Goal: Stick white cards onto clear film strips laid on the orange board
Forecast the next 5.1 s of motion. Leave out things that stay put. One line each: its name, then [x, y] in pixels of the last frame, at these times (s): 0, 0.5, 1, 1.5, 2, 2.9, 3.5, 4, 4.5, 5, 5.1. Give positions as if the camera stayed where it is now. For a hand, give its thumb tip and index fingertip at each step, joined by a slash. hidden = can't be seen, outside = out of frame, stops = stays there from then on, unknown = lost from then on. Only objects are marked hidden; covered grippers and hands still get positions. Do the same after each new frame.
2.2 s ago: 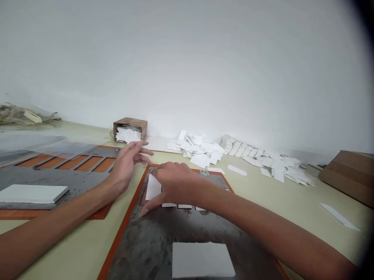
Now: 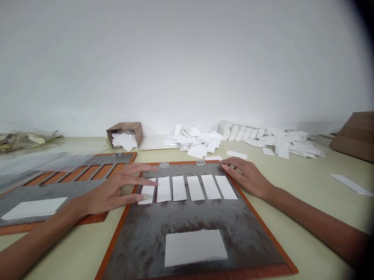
left hand: [145, 196]/[157, 187] [144, 196]/[156, 195] [140, 186]/[156, 191] [160, 198]/[176, 192] [156, 185]/[168, 174] [156, 181]/[168, 179] [176, 197]/[191, 186] [174, 194]/[187, 184] [177, 185]/[184, 177] [170, 177]/[178, 173] [170, 175]/[178, 174]
right hand: [224, 166]/[219, 167] [223, 168]/[218, 169] [223, 169]/[217, 168] [222, 169]/[217, 166] [222, 169]/[217, 166] [222, 171]/[216, 166] [222, 170]/[216, 166] [222, 170]/[216, 166] [222, 170]/[216, 167] [214, 193]/[201, 190] [214, 195]/[201, 194]

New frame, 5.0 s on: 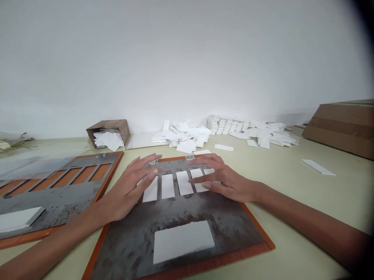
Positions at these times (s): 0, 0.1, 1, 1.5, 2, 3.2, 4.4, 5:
white card: [209, 172] [209, 172] [209, 172] [209, 172] [209, 172] [209, 172] [217, 180] [217, 180]
left hand: [157, 174]/[167, 170] [157, 172]/[166, 171] [154, 174]/[164, 170] [154, 175]/[162, 171] [154, 177]/[163, 171] [155, 177]/[164, 172] [155, 178]/[164, 175] [153, 178]/[163, 176]
right hand: [202, 186]/[189, 184] [202, 188]/[190, 188] [208, 171]/[194, 170] [209, 173]/[199, 175] [206, 181]/[192, 176] [208, 176]/[192, 169] [213, 173]/[206, 186] [211, 175]/[209, 189]

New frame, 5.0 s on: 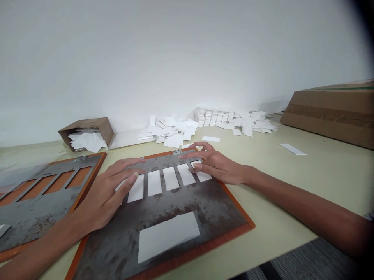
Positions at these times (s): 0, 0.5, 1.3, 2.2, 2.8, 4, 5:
left hand: [135, 177]/[148, 174] [135, 177]/[146, 176] [135, 178]/[146, 177] [134, 178]/[146, 176] [132, 176]/[143, 157] [137, 179]/[139, 157] [105, 154]/[118, 146]
right hand: [195, 168]/[195, 181] [193, 171]/[183, 174] [204, 161]/[204, 172] [206, 182]/[189, 149] [201, 155]/[192, 137] [194, 189]/[177, 163] [163, 258]/[156, 230]

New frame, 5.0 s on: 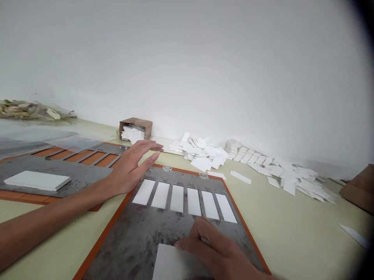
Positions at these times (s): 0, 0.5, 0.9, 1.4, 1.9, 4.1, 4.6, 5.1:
hinged slotted metal plate: [181, 225] [174, 216] [196, 180] [198, 132] [186, 145] [184, 153] stops
white card: [226, 208] [226, 208] [226, 208] [226, 208] [226, 208] [236, 233] [237, 232] [240, 238]
left hand: [159, 154]/[166, 150] [133, 131]/[161, 136] unknown
right hand: outside/[175, 249] [194, 253]/[190, 227] [204, 179]/[201, 185] [305, 88]/[283, 93] [246, 178]/[234, 176] [271, 254]/[250, 256] [269, 251]/[258, 266] [268, 250]/[249, 257]

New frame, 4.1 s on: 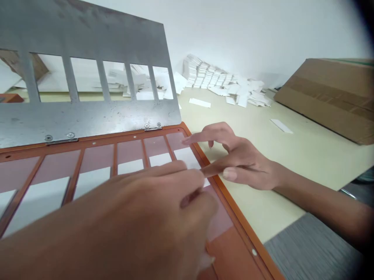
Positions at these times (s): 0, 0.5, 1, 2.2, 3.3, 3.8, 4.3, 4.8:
white card: [190, 163] [210, 163] [217, 170] [216, 179] [211, 175] [208, 172] [212, 172] [216, 174]
left hand: [195, 241]/[186, 223] [213, 206]/[229, 195] [210, 209]/[240, 193] [192, 163]/[186, 173] [185, 166]/[179, 177] [187, 165]/[180, 178] [174, 148]/[180, 151] [166, 169]/[189, 182]
right hand: [223, 177]/[201, 183] [222, 174]/[209, 187] [220, 173]/[200, 186] [210, 184]/[202, 153] [212, 189]/[192, 179] [214, 190]/[188, 182] [215, 188]/[188, 182] [228, 179]/[200, 176]

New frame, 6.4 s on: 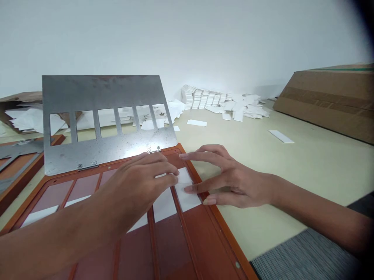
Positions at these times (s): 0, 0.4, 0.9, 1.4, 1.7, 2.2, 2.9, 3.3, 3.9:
left hand: [162, 180]/[179, 187] [163, 183]/[181, 186] [168, 177]/[181, 184] [165, 179]/[182, 183] [165, 179]/[182, 185] [165, 181]/[180, 186] [164, 193]/[176, 206] [162, 185]/[184, 200] [163, 193]/[184, 206]
right hand: [205, 205]/[188, 193] [207, 208]/[189, 194] [206, 208]/[189, 193] [207, 208]/[189, 195] [206, 208]/[188, 195] [205, 209]/[190, 196] [206, 211]/[189, 195] [207, 206]/[189, 195] [207, 197]/[189, 189]

